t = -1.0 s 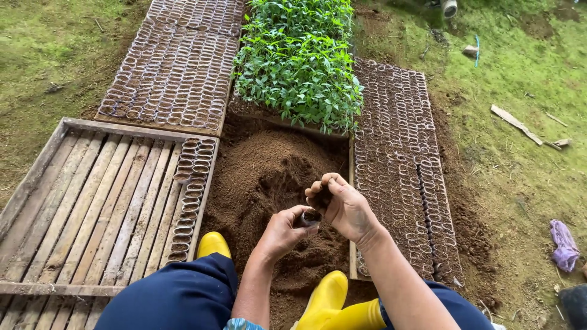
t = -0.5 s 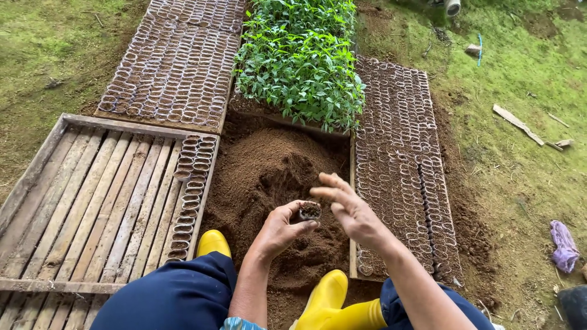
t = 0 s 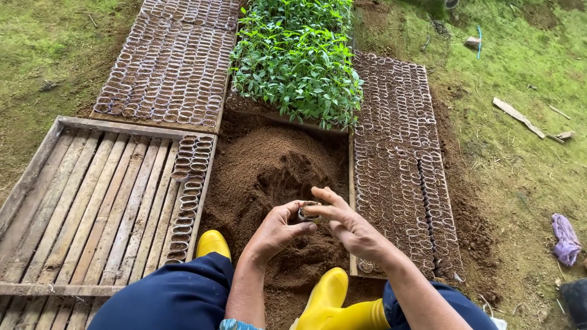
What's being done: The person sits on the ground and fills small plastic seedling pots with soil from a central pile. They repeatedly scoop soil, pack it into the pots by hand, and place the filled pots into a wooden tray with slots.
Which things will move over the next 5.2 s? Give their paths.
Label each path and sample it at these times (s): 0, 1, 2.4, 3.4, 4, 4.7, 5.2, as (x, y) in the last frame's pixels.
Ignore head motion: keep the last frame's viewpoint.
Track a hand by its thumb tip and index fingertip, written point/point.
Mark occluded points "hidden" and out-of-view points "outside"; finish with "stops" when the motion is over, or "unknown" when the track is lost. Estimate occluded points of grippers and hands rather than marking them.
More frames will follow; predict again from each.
small clear plastic seedling pot: (309, 213) (306, 219) (317, 224) (298, 210) (291, 208) (303, 215) (307, 218)
left hand: (319, 228)/(319, 205) (315, 228)/(309, 208) (315, 220)/(322, 208) (309, 216)/(303, 198) (302, 216)/(295, 193) (314, 224)/(310, 208) (319, 226)/(317, 207)
right hand: (336, 223)/(303, 207) (338, 225)/(306, 206) (325, 214)/(320, 212) (335, 214)/(320, 198) (309, 250)/(314, 238) (314, 201)/(307, 196) (333, 219)/(299, 208)

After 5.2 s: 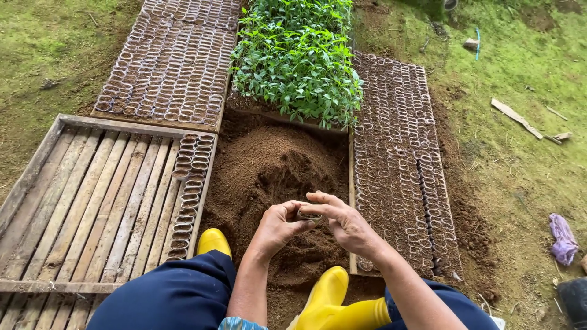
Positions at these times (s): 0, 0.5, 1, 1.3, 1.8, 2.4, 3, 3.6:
small clear plastic seedling pot: (307, 216) (302, 219) (291, 211) (290, 212) (293, 211) (307, 217) (304, 219) (287, 103)
left hand: (320, 225)/(317, 206) (315, 226)/(311, 210) (301, 217)/(295, 204) (298, 217)/(295, 204) (299, 219)/(297, 204) (316, 227)/(313, 209) (316, 227)/(314, 214) (291, 119)/(288, 103)
right hand: (333, 217)/(300, 207) (330, 222)/(297, 209) (328, 210)/(311, 205) (307, 231)/(303, 220) (312, 235)/(309, 233) (325, 203)/(315, 196) (338, 233)/(301, 217) (407, 207)/(389, 179)

